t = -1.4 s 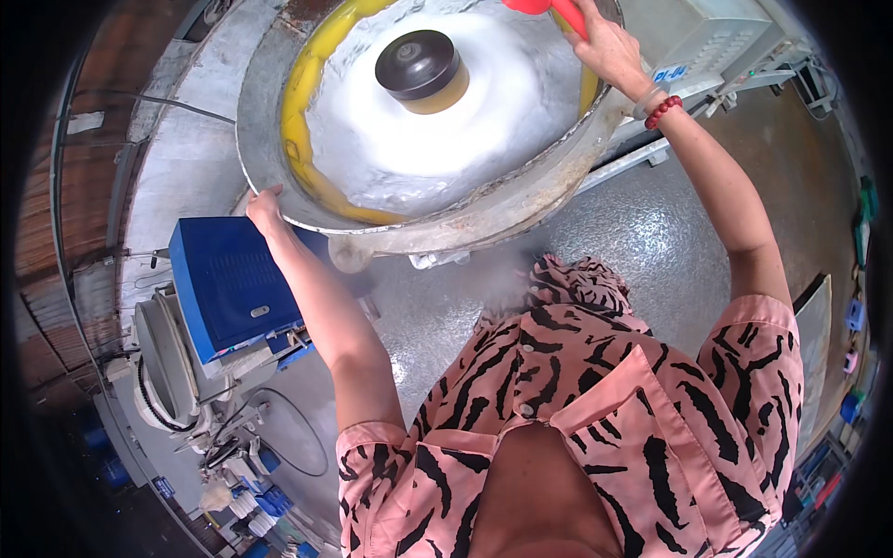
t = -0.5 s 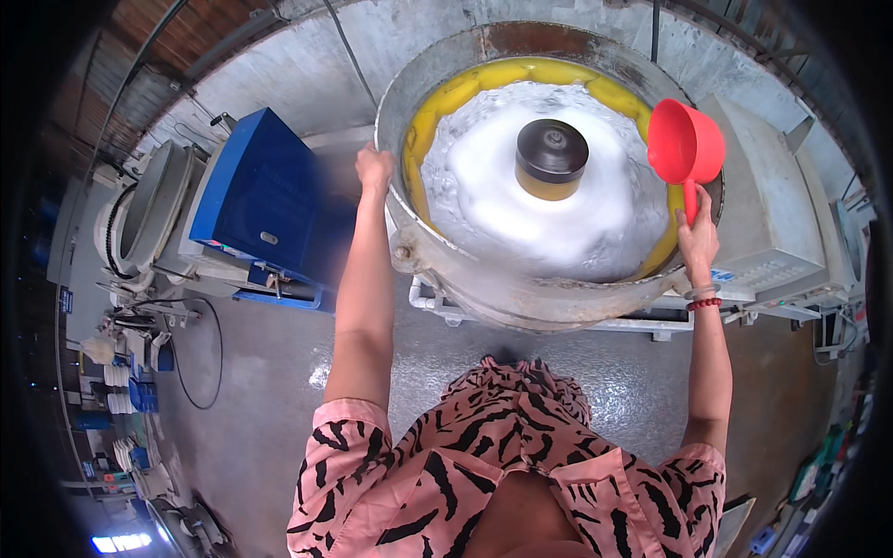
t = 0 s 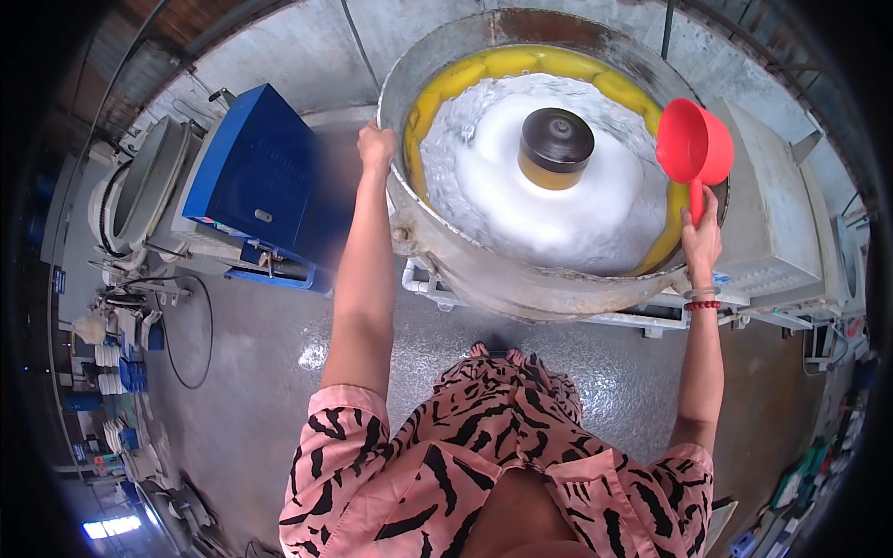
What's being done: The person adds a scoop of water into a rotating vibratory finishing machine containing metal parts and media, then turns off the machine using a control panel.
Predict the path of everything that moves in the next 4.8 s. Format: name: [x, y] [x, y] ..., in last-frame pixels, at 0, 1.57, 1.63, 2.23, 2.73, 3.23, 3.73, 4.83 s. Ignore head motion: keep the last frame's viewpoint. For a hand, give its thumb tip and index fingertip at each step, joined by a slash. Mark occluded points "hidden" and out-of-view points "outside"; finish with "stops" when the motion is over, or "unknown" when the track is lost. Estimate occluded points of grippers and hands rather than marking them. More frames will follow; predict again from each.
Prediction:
left hand: [388, 134]/[386, 120] [398, 136]/[391, 120] [399, 135]/[392, 120] [393, 138]/[386, 120] [393, 138]/[383, 119] [394, 139]/[387, 119] [398, 135]/[390, 118] [410, 120]/[402, 114]
right hand: [688, 211]/[708, 187] [697, 206]/[720, 186] [697, 207]/[719, 186] [691, 209]/[713, 189] [695, 200]/[712, 189] [703, 198]/[714, 190] [692, 209]/[709, 190] [673, 181]/[689, 161]

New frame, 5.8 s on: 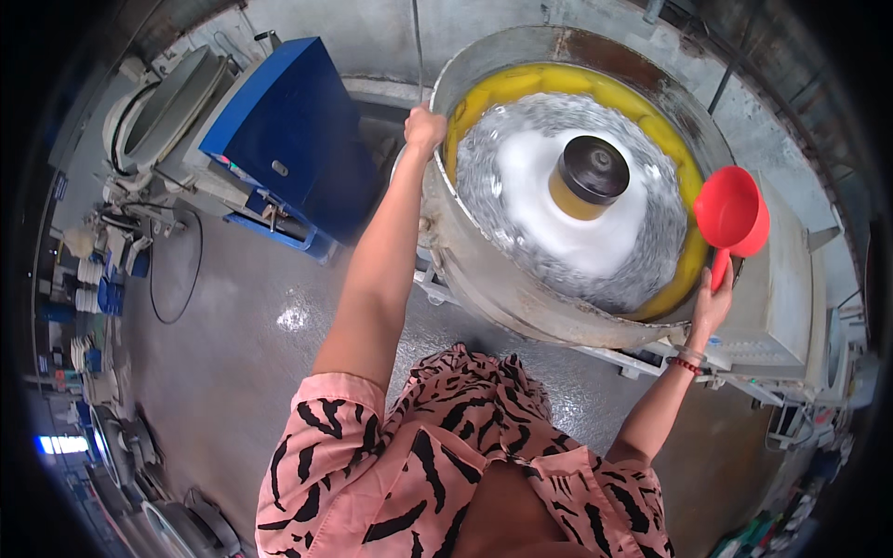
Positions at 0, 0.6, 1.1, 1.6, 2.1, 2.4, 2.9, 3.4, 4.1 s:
red plastic scoop: [731, 213] [721, 209] [727, 211] [732, 211] [729, 211] [729, 211] [731, 212] [729, 212] [765, 234]
right hand: [710, 267]/[730, 254] [702, 269]/[724, 254] [704, 270]/[724, 256] [706, 267]/[728, 256] [707, 268]/[727, 256] [707, 268]/[727, 256] [707, 268]/[728, 256] [707, 268]/[727, 255] [724, 272]/[743, 273]

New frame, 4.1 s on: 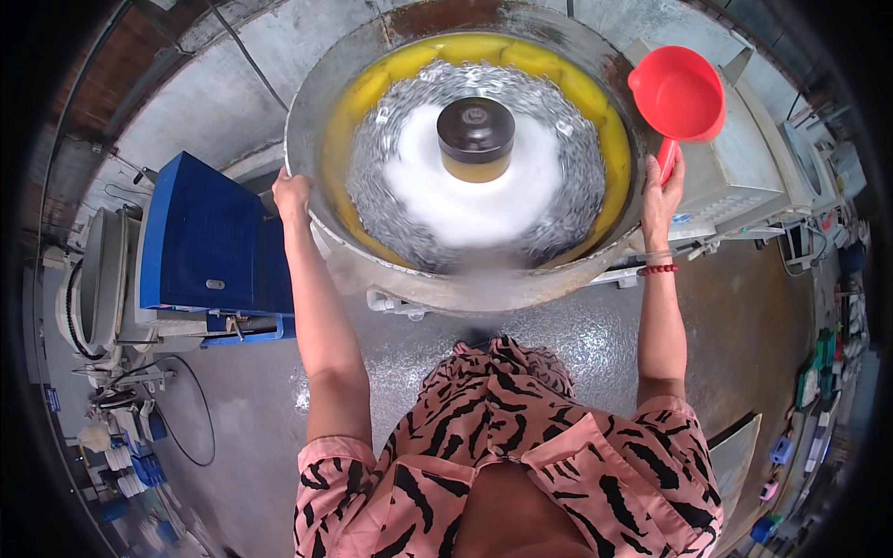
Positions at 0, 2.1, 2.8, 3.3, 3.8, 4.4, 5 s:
red plastic scoop: [677, 96] [649, 90] [654, 92] [672, 94] [658, 92] [653, 93] [650, 96]
left hand: [307, 182]/[301, 165] [315, 152]/[308, 155] [302, 176]/[294, 162] [298, 186]/[288, 174] outside outside outside

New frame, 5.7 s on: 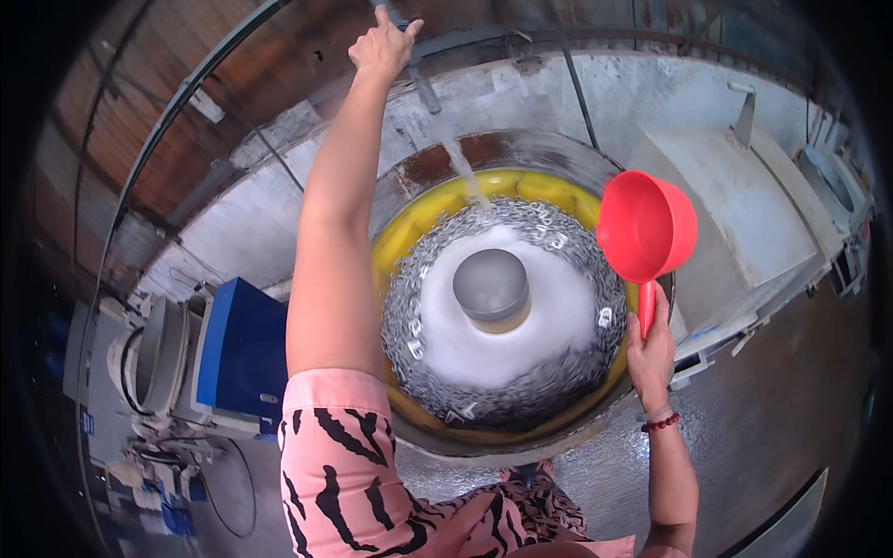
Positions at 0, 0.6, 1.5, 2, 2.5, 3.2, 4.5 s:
red plastic scoop: [646, 229] [526, 202] [467, 173] [496, 183] [493, 163] [467, 169] [460, 168]
blue water valve handle: [399, 27] [415, 39] stops
left hand: [416, 25]/[379, 23] [345, 304]/[333, 300] [345, 320]/[330, 311] [341, 318]/[329, 308] stops
right hand: [637, 315]/[659, 285] [554, 217]/[554, 217] [479, 177]/[483, 180] [520, 196]/[522, 180] [524, 186]/[513, 165] [485, 167]/[490, 169] [477, 169]/[481, 171]

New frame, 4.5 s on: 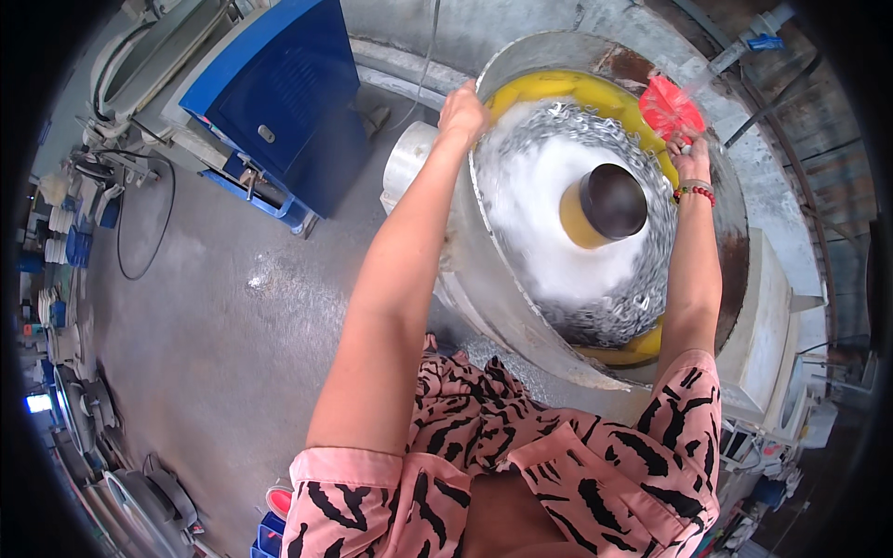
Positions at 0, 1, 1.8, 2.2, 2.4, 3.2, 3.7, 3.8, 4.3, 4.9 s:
red plastic scoop: [671, 107] [663, 110] [694, 176] [678, 132] [651, 124] [670, 116] [662, 115] [669, 111] [707, 161] [686, 131]
right hand: [682, 124]/[683, 128] [677, 127]/[679, 132] [709, 212]/[712, 190] [685, 147]/[688, 151] [667, 130]/[668, 136] [673, 157]/[678, 138] [676, 130]/[676, 135] [684, 129]/[683, 134] [719, 202]/[721, 193] [701, 155]/[700, 158]

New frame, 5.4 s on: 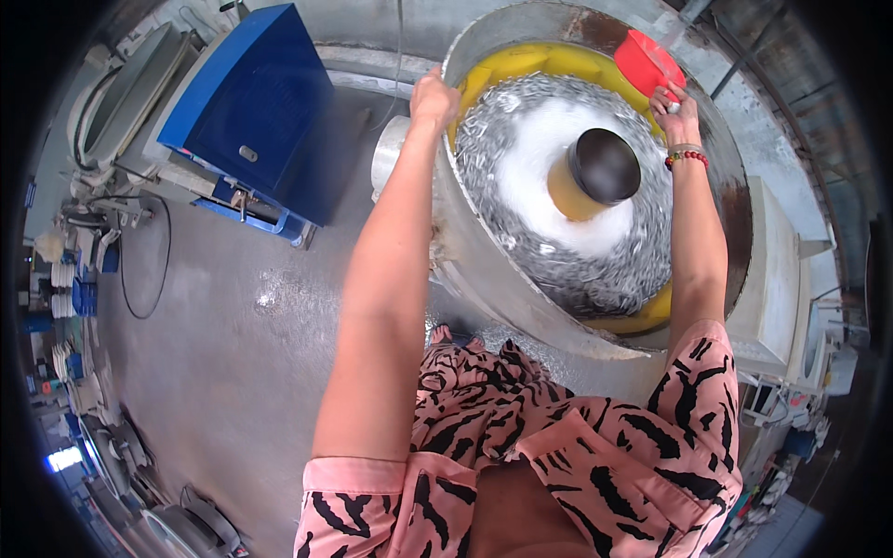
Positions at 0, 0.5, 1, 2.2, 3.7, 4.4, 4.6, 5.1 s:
red plastic scoop: [649, 66] [657, 91] [653, 76] [662, 65] [647, 76] [681, 85] [658, 79] [671, 63]
right hand: [669, 82]/[669, 88] [678, 126]/[679, 109] [673, 85]/[675, 91] [685, 75]/[687, 82] [676, 80]/[676, 86] [683, 109]/[682, 109] [681, 90]/[684, 96] [694, 78]/[691, 82]

